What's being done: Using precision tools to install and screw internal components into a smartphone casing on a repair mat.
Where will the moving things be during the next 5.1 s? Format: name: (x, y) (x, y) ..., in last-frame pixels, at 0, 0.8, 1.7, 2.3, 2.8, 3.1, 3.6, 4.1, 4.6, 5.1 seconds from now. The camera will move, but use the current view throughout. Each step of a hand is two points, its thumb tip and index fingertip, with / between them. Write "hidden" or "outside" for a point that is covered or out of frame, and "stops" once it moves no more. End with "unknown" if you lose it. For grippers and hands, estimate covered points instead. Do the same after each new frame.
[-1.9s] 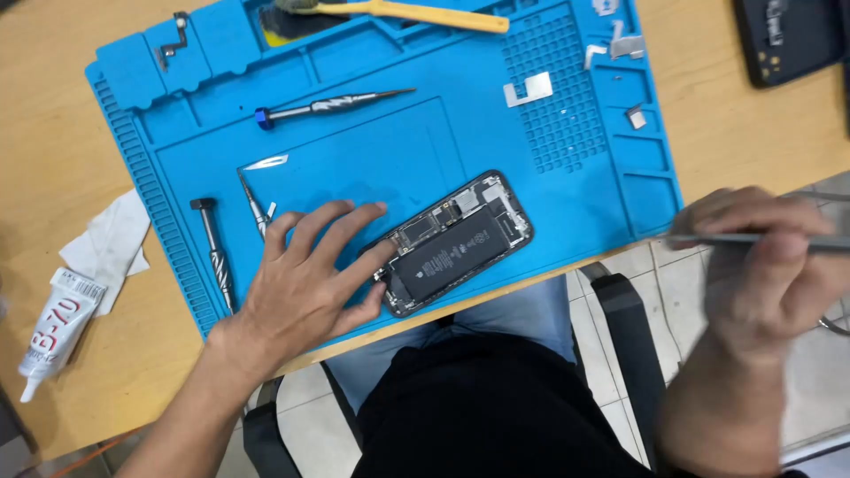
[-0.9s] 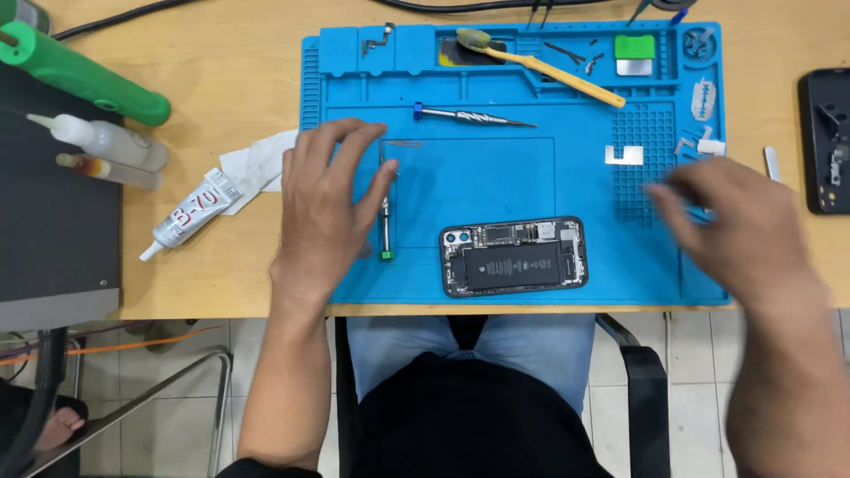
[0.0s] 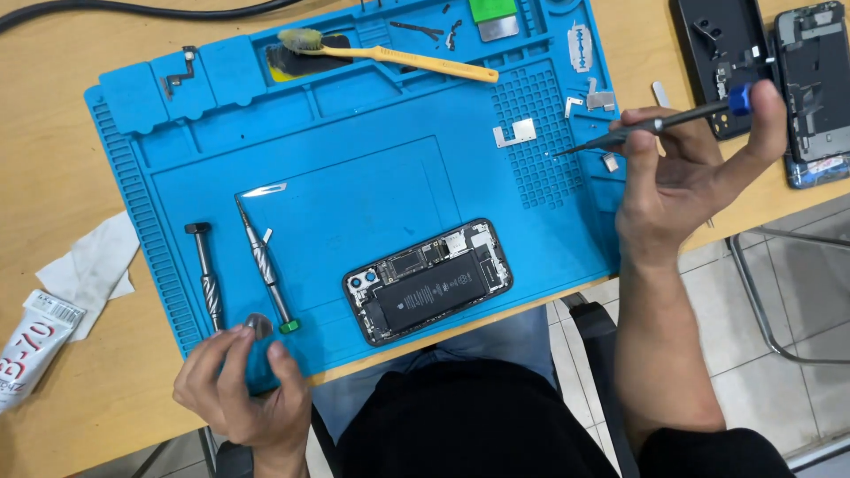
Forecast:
blue-capped precision screwdriver: (651, 126) (567, 242) (555, 311) (575, 325) (576, 225) (497, 228) (478, 224) (455, 237) (448, 227) (450, 231)
left hand: (272, 341)/(252, 333) (469, 397)/(452, 344) (422, 453)/(427, 436) (426, 451)/(427, 433) (387, 340)/(350, 295) (437, 321)/(400, 262) stops
right hand: (645, 124)/(760, 95) (588, 246)/(629, 181) (574, 320)/(625, 248) (595, 341)/(671, 274) (583, 230)/(697, 242) (499, 225)/(559, 224) (477, 227)/(524, 211) (461, 244)/(483, 236) (452, 233)/(468, 210) (438, 232)/(473, 222)

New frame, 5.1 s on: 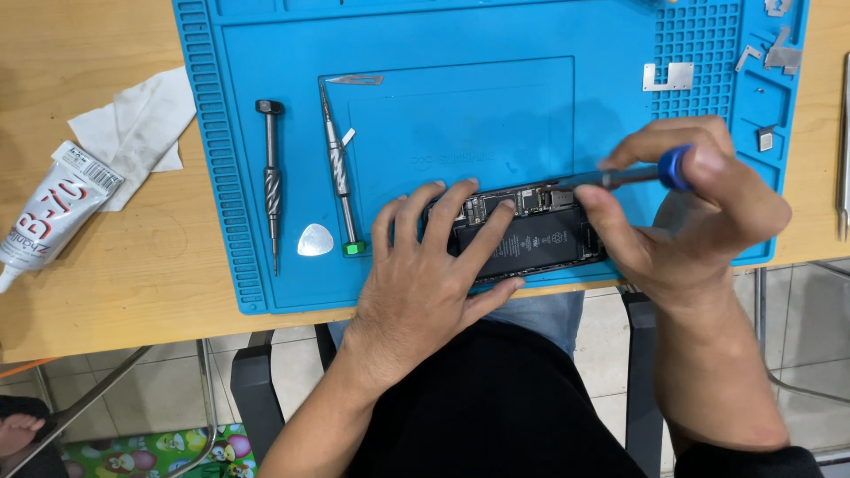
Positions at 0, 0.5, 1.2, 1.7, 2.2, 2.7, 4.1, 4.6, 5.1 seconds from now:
blue-capped precision screwdriver: (614, 177) (613, 178) (609, 185) (611, 178) (740, 198) outside hidden (826, 169) (826, 169)
small narrow metal bracket: hidden hidden hidden hidden hidden hidden (804, 56) (837, 203) (659, 326)
left hand: (521, 277)/(503, 206) (521, 278)/(502, 206) (522, 278)/(504, 208) (522, 278)/(503, 206) (524, 281)/(505, 207) (517, 279)/(506, 204) outside/(799, 3) outside (668, 343)/(678, 308)
right hand: (584, 177)/(683, 169) (577, 180)/(677, 169) (577, 184)/(675, 186) (586, 179)/(681, 169) (692, 186)/outside (833, 192)/outside (816, 59)/(821, 43) (804, 209)/(758, 223) (683, 325)/(635, 320)

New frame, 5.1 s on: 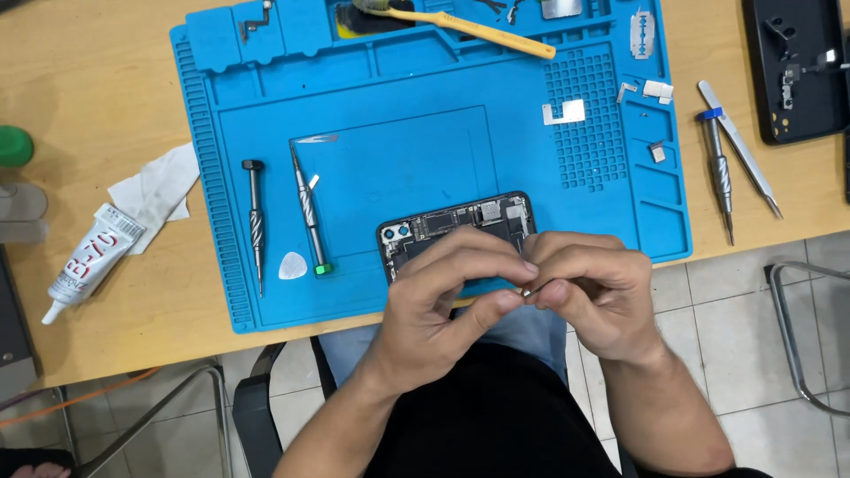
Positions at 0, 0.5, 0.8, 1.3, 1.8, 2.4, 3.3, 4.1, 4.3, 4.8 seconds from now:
small narrow metal bracket: (526, 292) (524, 305) (517, 286) (461, 236) (467, 217) stops
left hand: (517, 297)/(529, 273) (511, 314)/(510, 307) (507, 302)/(506, 282) (449, 238)/(454, 229) (456, 205)/(457, 205) (469, 203)/(467, 204) (469, 202)/(467, 202) (469, 204)/(469, 204) (451, 208)/(456, 200) (453, 220)/(465, 202)
right hand: (545, 290)/(527, 297) (542, 302)/(523, 300) (526, 281)/(527, 299) (551, 232)/(545, 227) (498, 208)/(476, 203) (501, 204)/(481, 205) (502, 205)/(479, 205) (501, 218)/(481, 211) stops

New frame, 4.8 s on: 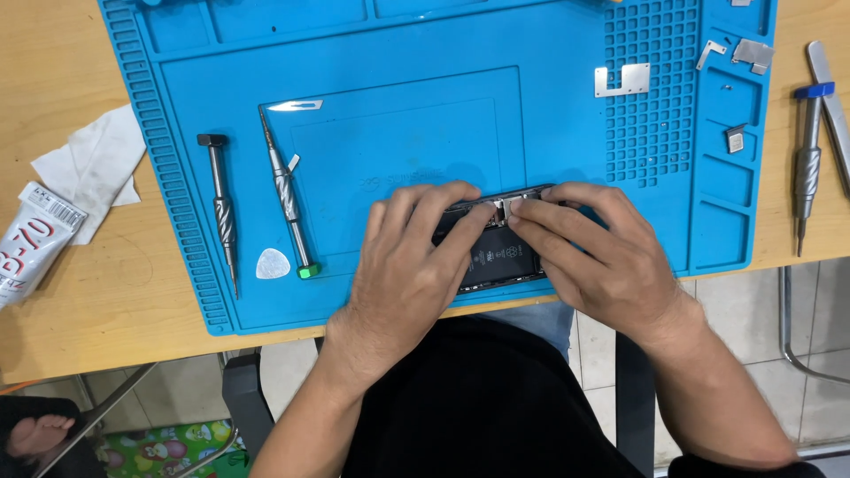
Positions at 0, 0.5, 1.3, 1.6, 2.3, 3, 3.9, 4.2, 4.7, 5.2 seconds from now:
blue-capped precision screwdriver: (807, 167) (807, 167) (801, 171) (809, 177) (773, 236) (602, 248) (586, 259) (593, 247) (617, 251) (556, 358)
left hand: (470, 221)/(486, 202) (457, 226)/(468, 210) (368, 263)/(373, 251) (367, 265)/(373, 251) (401, 263)/(403, 247) (402, 256)/(403, 242) (405, 258)/(402, 244) (404, 258)/(402, 243) (405, 258)/(404, 243) (494, 332)/(494, 312)
right hand: (535, 228)/(512, 213) (549, 239)/(528, 223) (795, 163)/(821, 130) (803, 163)/(819, 141) (786, 250)/(843, 226) (571, 252)/(616, 245) (565, 267)/(605, 262) (569, 252)/(612, 251) (592, 255)/(644, 258) (533, 360)/(556, 346)

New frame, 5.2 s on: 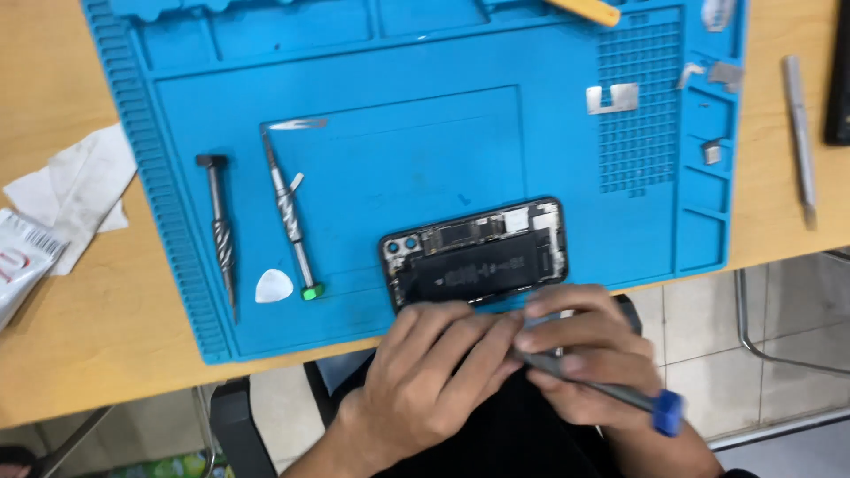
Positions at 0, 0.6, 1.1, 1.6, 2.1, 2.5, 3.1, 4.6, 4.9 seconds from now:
blue-capped precision screwdriver: (564, 370) (379, 158) (379, 163) (379, 163) (379, 163) (379, 163) (379, 163) (501, 214) (586, 233)
long silver tweezers: (801, 138) (787, 149) (715, 201) (656, 201) (645, 187) (639, 181) (641, 199) (466, 120) (466, 120)
left hand: (504, 350)/(501, 329) (364, 195)/(336, 228) (455, 271)/(440, 250) (452, 271)/(442, 249) (453, 273)/(444, 250) (504, 277)/(497, 234) (475, 248)/(483, 248) (477, 229)/(456, 200) (504, 259)/(483, 221)
right hand: (540, 373)/(565, 359) (806, 179)/(816, 178) (638, 223)/(637, 208) (572, 224)/(581, 210) (568, 215)/(576, 202) (566, 212)/(572, 198) (569, 227)/(576, 215) (512, 229)/(589, 99) (579, 224)/(717, 194)

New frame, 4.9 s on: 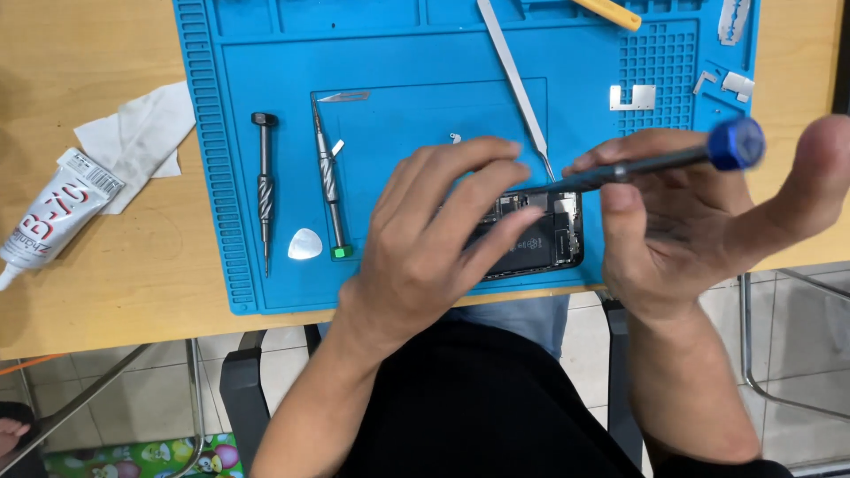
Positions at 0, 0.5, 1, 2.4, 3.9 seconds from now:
blue-capped precision screwdriver: (618, 171) (583, 183) (582, 185) (571, 199) (572, 187)
left hand: (538, 208)/(523, 172) (530, 276)/(527, 188) (530, 273)/(525, 190) (441, 248)/(433, 227) (442, 246)/(439, 226)
right hand: (606, 186)/(734, 141) (578, 194)/(657, 169) (569, 198)/(649, 178) (554, 200)/(634, 181) (565, 196)/(636, 167)

